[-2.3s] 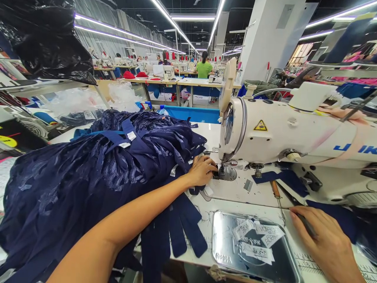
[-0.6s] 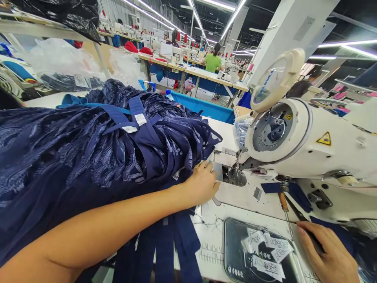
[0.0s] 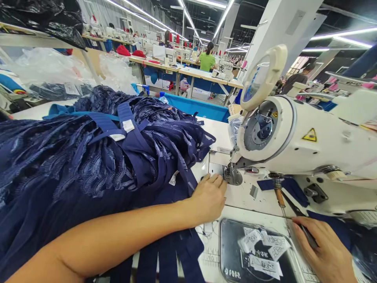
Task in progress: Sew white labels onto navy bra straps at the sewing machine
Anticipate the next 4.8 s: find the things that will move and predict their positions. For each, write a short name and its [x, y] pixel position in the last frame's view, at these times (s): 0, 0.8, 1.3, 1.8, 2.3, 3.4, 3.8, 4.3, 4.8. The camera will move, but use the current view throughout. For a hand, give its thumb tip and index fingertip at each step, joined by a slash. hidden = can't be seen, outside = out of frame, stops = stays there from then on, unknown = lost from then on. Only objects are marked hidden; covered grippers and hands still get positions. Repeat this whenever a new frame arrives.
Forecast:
left hand: [222, 196]/[222, 187] [219, 189]/[216, 188] [233, 193]/[240, 189] [236, 210]/[236, 207] [238, 198]/[233, 192] [230, 183]/[228, 185] [227, 179]/[229, 183] [222, 182]/[222, 184] [220, 169]/[220, 166]
right hand: [295, 230]/[293, 223] [297, 230]/[292, 224] [305, 231]/[297, 227] [308, 234]/[299, 229] stops

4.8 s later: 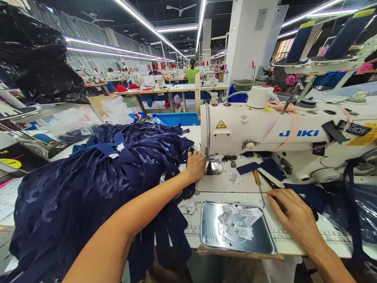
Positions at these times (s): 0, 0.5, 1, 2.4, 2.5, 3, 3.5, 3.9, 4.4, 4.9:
navy strap with white label: hidden [190, 187] [191, 192] [188, 201] [189, 202] [193, 203] [198, 202] [212, 201] [215, 203] [211, 230]
large black scissors: [276, 190] [276, 190] [276, 190] [276, 190] [276, 190] [276, 190] [276, 190] [276, 190] [280, 192] [262, 219]
left hand: [201, 166]/[203, 163] [191, 175]/[194, 175] [187, 196]/[188, 198] [180, 207]/[184, 204] [180, 205]/[185, 202] [183, 205]/[187, 210] [177, 191]/[180, 199] [198, 204]/[200, 207] [201, 202]/[204, 205] [197, 221]/[201, 221]
right hand: [270, 199]/[266, 197] [271, 202]/[269, 199] [267, 210]/[264, 208] [196, 197]/[202, 205] [196, 198]/[203, 206] [198, 199]/[204, 209] [206, 200]/[210, 208] [226, 206]/[224, 210] [290, 207]/[289, 205] [257, 235]/[271, 234]

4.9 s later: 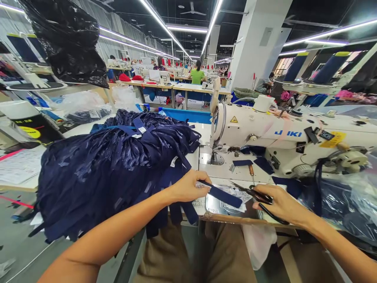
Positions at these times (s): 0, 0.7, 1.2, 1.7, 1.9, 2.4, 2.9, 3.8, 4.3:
navy strap with white label: [219, 194] [215, 196] [217, 197] [216, 192] [217, 185] [219, 183] [218, 176] [218, 162] [216, 161]
large black scissors: [254, 194] [235, 195] [235, 196] [255, 187] [271, 185] stops
left hand: [207, 188]/[210, 189] [203, 191]/[206, 192] [204, 190]/[207, 191] [204, 187]/[207, 189] [205, 183]/[207, 184] [208, 182]/[210, 183] [210, 175]/[214, 166] [212, 173]/[212, 172] [210, 170]/[213, 163]
right hand: [250, 203]/[260, 204] [234, 202]/[246, 203] [235, 202]/[247, 204] [252, 192]/[261, 197] [273, 191]/[278, 193] [225, 188]/[227, 178] [223, 176]/[223, 179] [222, 169]/[218, 171] [224, 168]/[219, 169]

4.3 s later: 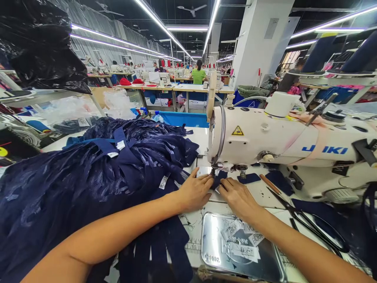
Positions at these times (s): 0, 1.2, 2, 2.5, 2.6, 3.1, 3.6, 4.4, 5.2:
navy strap with white label: [217, 180] [213, 180] [213, 179] [214, 178] [214, 178] [214, 177] [214, 179] [214, 177] [212, 200]
left hand: [210, 193]/[213, 182] [212, 210]/[217, 181] [213, 209]/[217, 180] [216, 206]/[217, 178] [216, 205]/[217, 178] [217, 203]/[218, 176] [215, 200]/[216, 179] [212, 188]/[214, 178] [218, 210]/[216, 187]
right hand: [228, 190]/[221, 190] [223, 184]/[218, 183] [224, 184]/[218, 183] [223, 181]/[218, 180] [223, 181]/[217, 179] [223, 179]/[217, 178] [227, 180]/[221, 178] [229, 175]/[222, 176] [228, 199]/[226, 201]

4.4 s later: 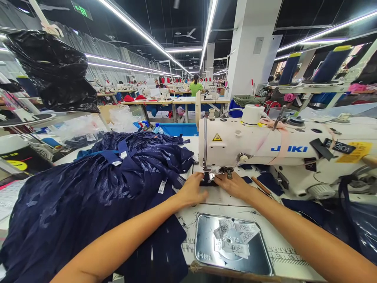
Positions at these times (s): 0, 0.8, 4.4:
navy strap with white label: [208, 181] [206, 202] [168, 224]
bundle of navy lace bras: [97, 190] [97, 190] [92, 202]
left hand: [206, 191]/[207, 182] [211, 211]/[209, 190] [147, 229]/[158, 224]
right hand: [223, 179]/[216, 181] [221, 200]/[219, 203] [158, 191]/[158, 191]

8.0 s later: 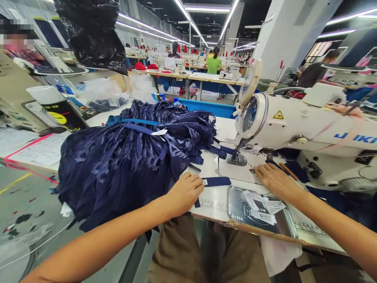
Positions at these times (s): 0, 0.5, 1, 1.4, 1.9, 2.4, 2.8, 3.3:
navy strap with white label: [213, 182] [212, 179] [206, 177] [206, 178] [207, 178] [207, 178] [210, 175] [210, 175]
small gray metal blade: [252, 171] [243, 167] [209, 175] [208, 175] stops
right hand: [266, 175]/[257, 171] [246, 170]/[247, 176] [209, 175]/[205, 172] [209, 175]/[204, 172] [210, 175]/[203, 173] [210, 176]/[204, 174] [210, 179]/[204, 175] [213, 180]/[205, 176]

